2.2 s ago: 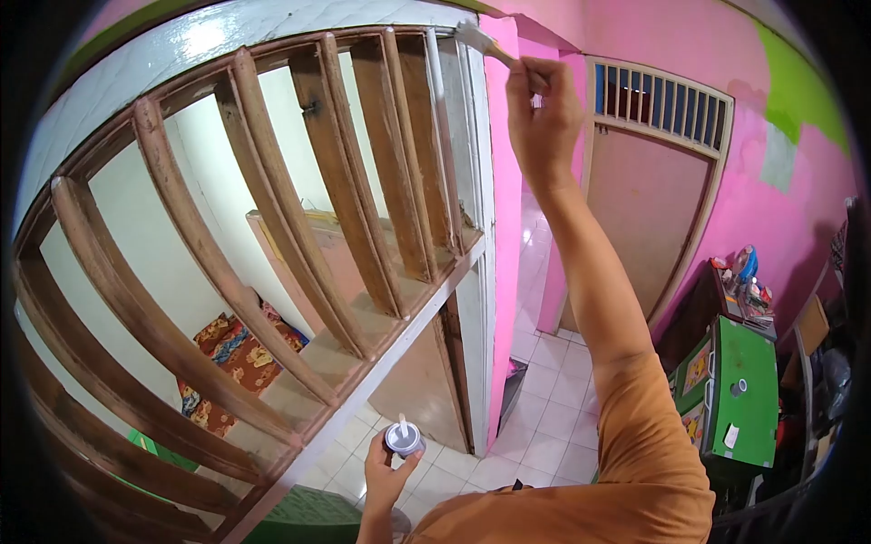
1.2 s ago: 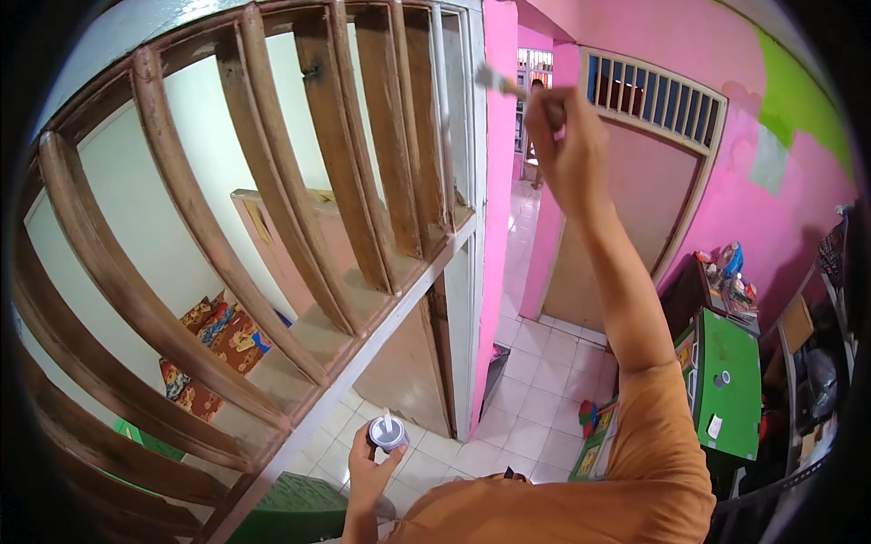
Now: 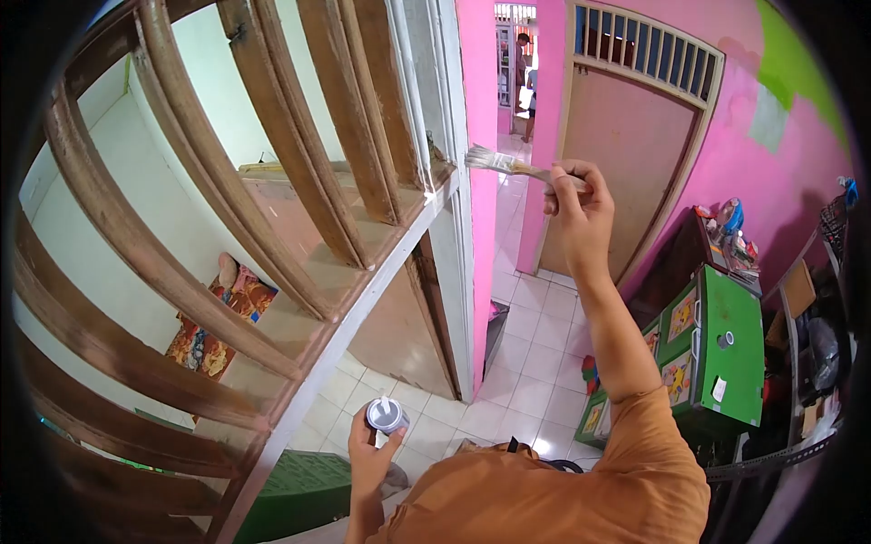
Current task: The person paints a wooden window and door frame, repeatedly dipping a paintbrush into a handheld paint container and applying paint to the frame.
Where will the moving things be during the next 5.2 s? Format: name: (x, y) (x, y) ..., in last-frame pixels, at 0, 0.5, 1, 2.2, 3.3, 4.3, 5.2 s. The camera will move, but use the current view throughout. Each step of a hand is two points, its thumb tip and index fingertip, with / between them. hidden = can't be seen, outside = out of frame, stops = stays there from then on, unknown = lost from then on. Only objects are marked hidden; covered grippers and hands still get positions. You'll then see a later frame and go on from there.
wooden paintbrush with red tip: (527, 170) (518, 199) (491, 225) (466, 210) (505, 164) (514, 132) (516, 34)
small can of white paint: (386, 416) (391, 417) (392, 417) (392, 417) (405, 410) (406, 398) (397, 406)
left hand: (405, 431)/(379, 403) (411, 430)/(385, 404) (413, 431)/(386, 405) (410, 431)/(385, 404) (424, 424)/(399, 396) (427, 409)/(396, 385) (416, 420)/(391, 393)
right hand: (557, 172)/(555, 170) (537, 209)/(536, 201) (503, 240)/(511, 230) (476, 240)/(475, 226) (522, 171)/(514, 167) (515, 117)/(510, 136) (545, 16)/(527, 42)

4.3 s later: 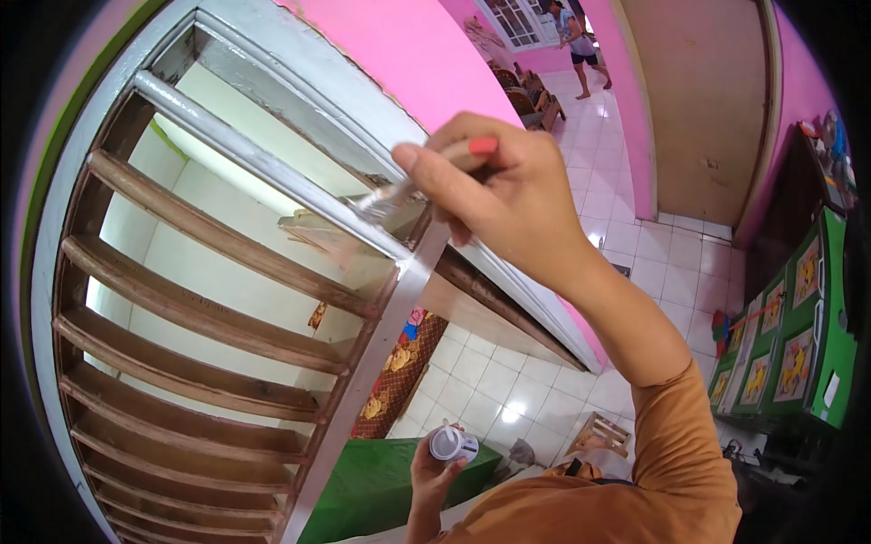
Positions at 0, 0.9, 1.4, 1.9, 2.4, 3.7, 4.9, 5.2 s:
wooden paintbrush with red tip: (425, 177) (264, 65) (390, 184) (355, 144) (249, 49) (224, 37) (420, 184) (402, 175)
right hand: (405, 158)/(428, 181) (261, 1)/(300, 49) (374, 132)/(406, 158) (338, 110)/(373, 132) outside/(264, 17) outside/(240, 23) (407, 140)/(432, 173) (384, 138)/(411, 167)

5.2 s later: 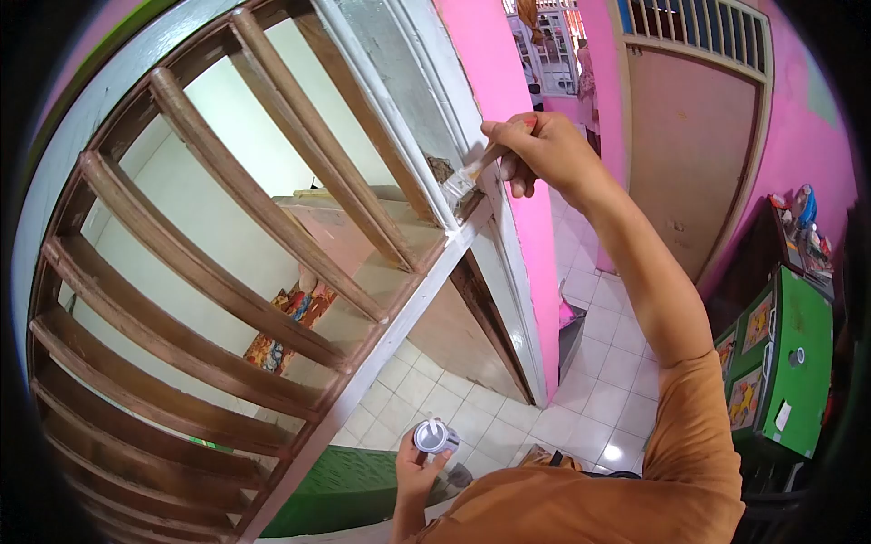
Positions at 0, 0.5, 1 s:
wooden paintbrush with red tip: (487, 158) (476, 132) outside
right hand: (486, 126)/(493, 154) (476, 100)/(480, 130) outside

